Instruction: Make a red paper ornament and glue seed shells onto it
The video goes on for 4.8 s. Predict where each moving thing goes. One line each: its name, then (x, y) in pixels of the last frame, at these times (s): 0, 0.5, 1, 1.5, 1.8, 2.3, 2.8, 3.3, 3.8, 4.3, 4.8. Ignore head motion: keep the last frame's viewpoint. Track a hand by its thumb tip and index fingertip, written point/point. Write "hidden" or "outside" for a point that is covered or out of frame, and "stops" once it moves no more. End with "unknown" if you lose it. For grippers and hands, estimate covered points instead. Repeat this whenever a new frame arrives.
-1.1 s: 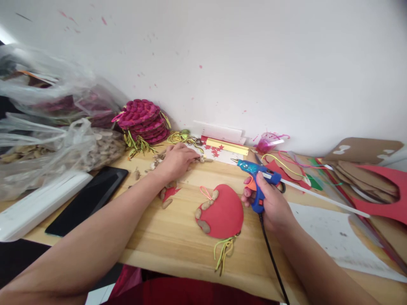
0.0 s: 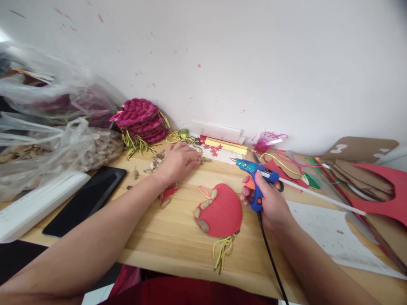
left hand: (198, 160)/(201, 157) (175, 147)/(177, 149) (166, 156)/(173, 158) (171, 155)/(176, 158) (172, 158)/(176, 160) (173, 157)/(175, 158) (168, 146)/(169, 148) (163, 157)/(170, 157) (163, 149)/(172, 145) (170, 153)/(175, 152) (160, 141)/(159, 145)

